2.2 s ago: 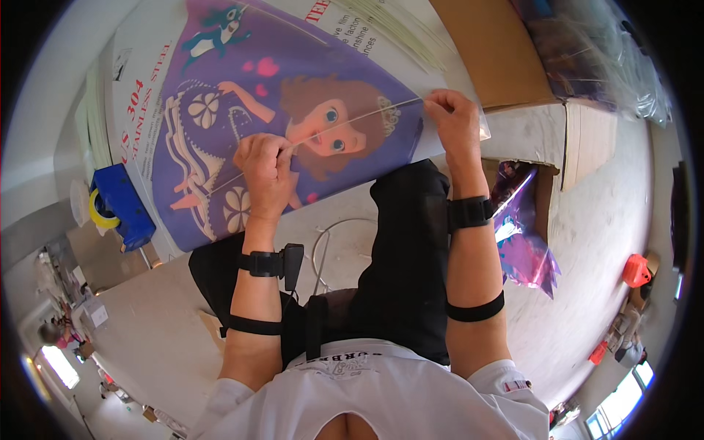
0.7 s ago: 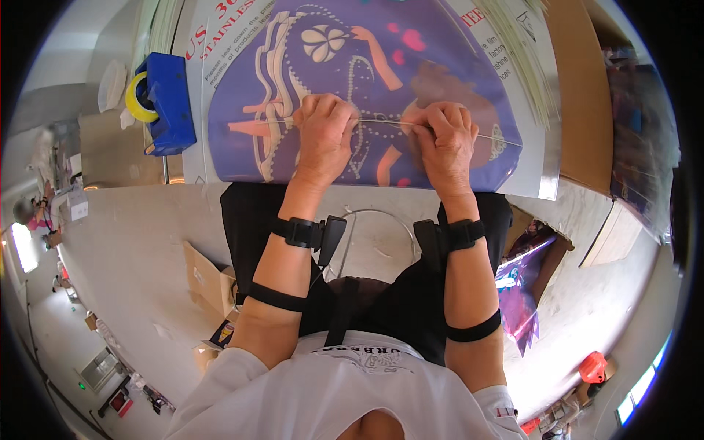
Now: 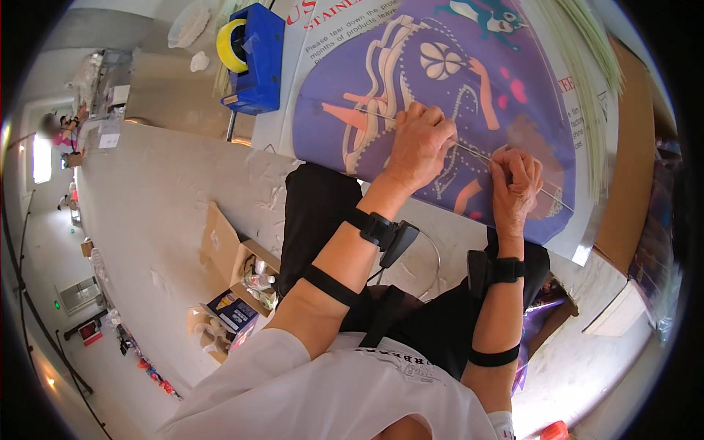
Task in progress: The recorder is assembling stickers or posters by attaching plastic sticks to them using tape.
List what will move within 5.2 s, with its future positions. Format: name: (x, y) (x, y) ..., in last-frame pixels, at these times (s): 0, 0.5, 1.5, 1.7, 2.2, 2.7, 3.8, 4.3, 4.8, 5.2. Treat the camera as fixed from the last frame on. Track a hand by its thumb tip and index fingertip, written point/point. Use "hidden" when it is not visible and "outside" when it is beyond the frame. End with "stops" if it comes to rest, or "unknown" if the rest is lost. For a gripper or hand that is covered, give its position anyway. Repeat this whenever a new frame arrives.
thin pale plastic stick: (468, 148) (467, 148) (463, 147) (443, 139) (441, 142) (450, 138) (453, 139) (461, 148) (472, 147) (477, 151)
left hand: (447, 139)/(451, 139) (446, 139)/(449, 139) (443, 141)/(446, 135) (370, 140)/(366, 132) (221, 108)/(221, 110) (257, 118)/(255, 120) (242, 113)/(241, 112) (331, 165)/(327, 167) (437, 177)/(445, 134) unknown
right hand: (495, 166)/(499, 164) (493, 166)/(498, 163) (495, 164)/(500, 164) (498, 164)/(504, 163) (498, 165)/(506, 167) (496, 164)/(503, 166) (507, 168)/(511, 170) (507, 170)/(511, 173) (494, 163)/(499, 164) (575, 162)/(573, 161)

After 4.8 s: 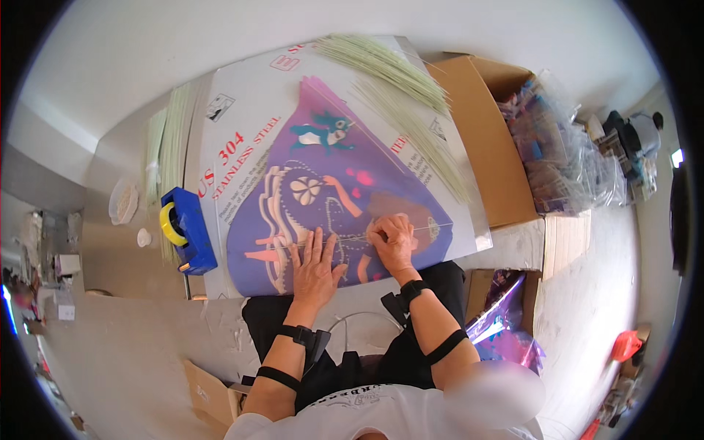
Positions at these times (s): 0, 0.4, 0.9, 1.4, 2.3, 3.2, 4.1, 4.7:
right hand: (376, 234)/(379, 233) (436, 189)/(435, 190) (462, 170)/(461, 172) (460, 171)/(463, 169) (437, 108)/(439, 112) (421, 88)/(422, 86) (416, 88)/(416, 90) (445, 128)/(447, 133)

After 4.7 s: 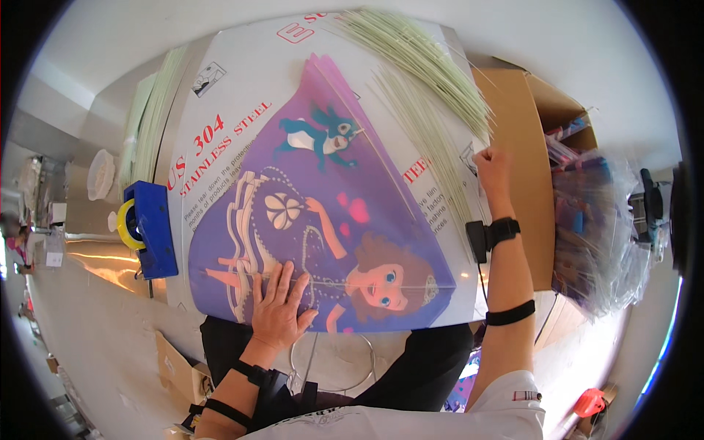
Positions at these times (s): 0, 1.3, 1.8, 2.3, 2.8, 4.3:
left hand: (313, 313)/(304, 278) (309, 304)/(301, 270) (309, 303)/(303, 269) (315, 298)/(307, 265) (313, 301)/(306, 269) (311, 304)/(302, 270)
right hand: (479, 155)/(480, 161) (479, 209)/(482, 210) (481, 239)/(480, 239) (424, 279)/(423, 283) (455, 228)/(459, 224) (478, 213)/(479, 211)

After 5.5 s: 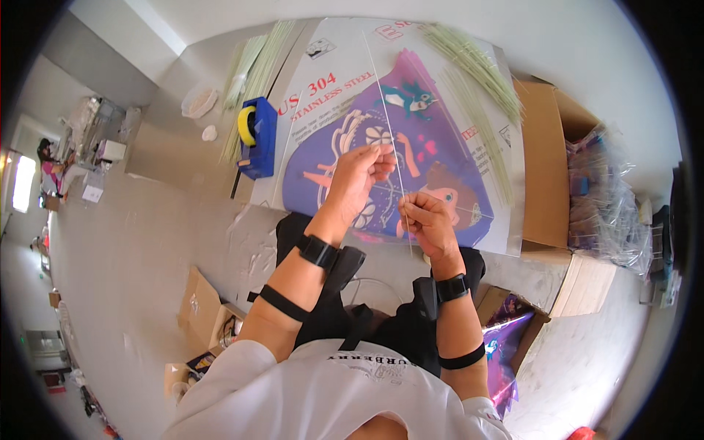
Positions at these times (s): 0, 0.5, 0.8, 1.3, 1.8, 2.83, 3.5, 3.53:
blue tape dispenser with yellow roll: (256, 136) (256, 136) (256, 136) (256, 136) (256, 136) (258, 125) (262, 114) (262, 114)
thin pale plastic stick: (389, 132) (343, 146) (323, 181) (346, 211) (327, 188) (304, 220) (273, 228) (273, 230)
left hand: (376, 147)/(389, 150) (345, 156)/(354, 160) (303, 156)/(315, 157) (204, 145)/(207, 147) (191, 117)/(196, 120) (277, 157)/(255, 152) (261, 210)/(268, 214) (262, 217)/(269, 221)
right hand: (405, 204)/(401, 205) (372, 227)/(370, 230) (377, 252)/(379, 258) (402, 282)/(400, 283) (376, 259)/(375, 261) (308, 279)/(311, 278) (285, 279)/(285, 280) (284, 278)/(285, 279)

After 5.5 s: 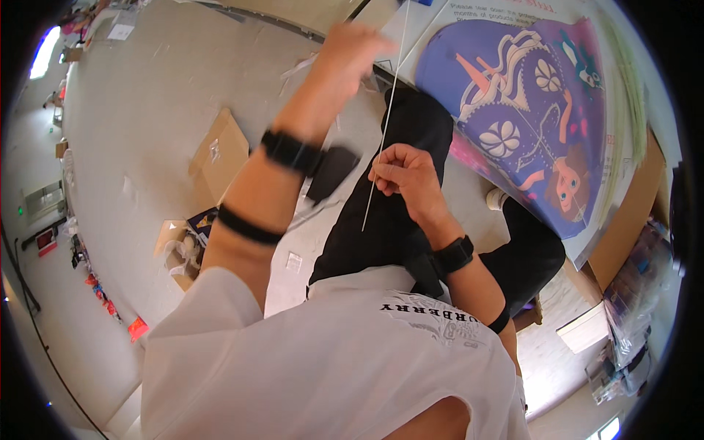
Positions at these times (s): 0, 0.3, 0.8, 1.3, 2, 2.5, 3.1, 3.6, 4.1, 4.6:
thin pale plastic stick: (389, 104) (386, 108) (386, 108) (425, 95) (421, 50) (417, 29) stops
long strip of clear tape: hidden (374, 116) (374, 124) (371, 98) (374, 95) (378, 85) (373, 86) (374, 85) (372, 84) (382, 87)
left hand: (394, 47)/(386, 50) (355, 198)/(351, 205) (351, 215)/(350, 219) (318, 217)/(317, 221) (320, 218)/(319, 221) (327, 223)/(324, 224) (321, 225)/(319, 227) (319, 222)/(317, 225) (317, 221)/(316, 224) (290, 211)/(290, 213)
right hand: (380, 165)/(380, 168) (375, 162)/(375, 165) (374, 159)/(374, 162) (406, 131)/(405, 137) (408, 53)/(410, 60) outside outside outside outside (461, 1)/(468, 2)

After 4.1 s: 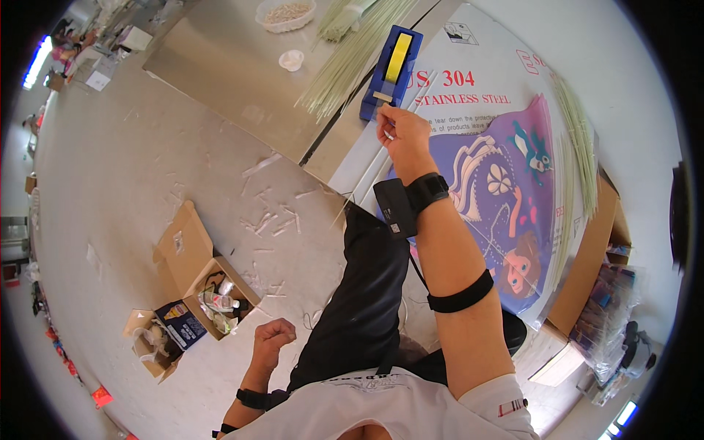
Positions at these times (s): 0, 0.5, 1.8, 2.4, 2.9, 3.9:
long strip of clear tape: (338, 218) (348, 225) (495, 252) (496, 250) stops
left hand: (292, 337)/(291, 340) (265, 329)/(266, 330) (423, 181)/(422, 181) (416, 178)/(414, 178) (420, 172)/(419, 174) (417, 173)/(418, 175)
right hand: (383, 106)/(385, 107) (425, 128)/(431, 129) (553, 309)/(551, 310) (539, 300)/(539, 304) (533, 295)/(535, 298) (530, 292)/(531, 297)

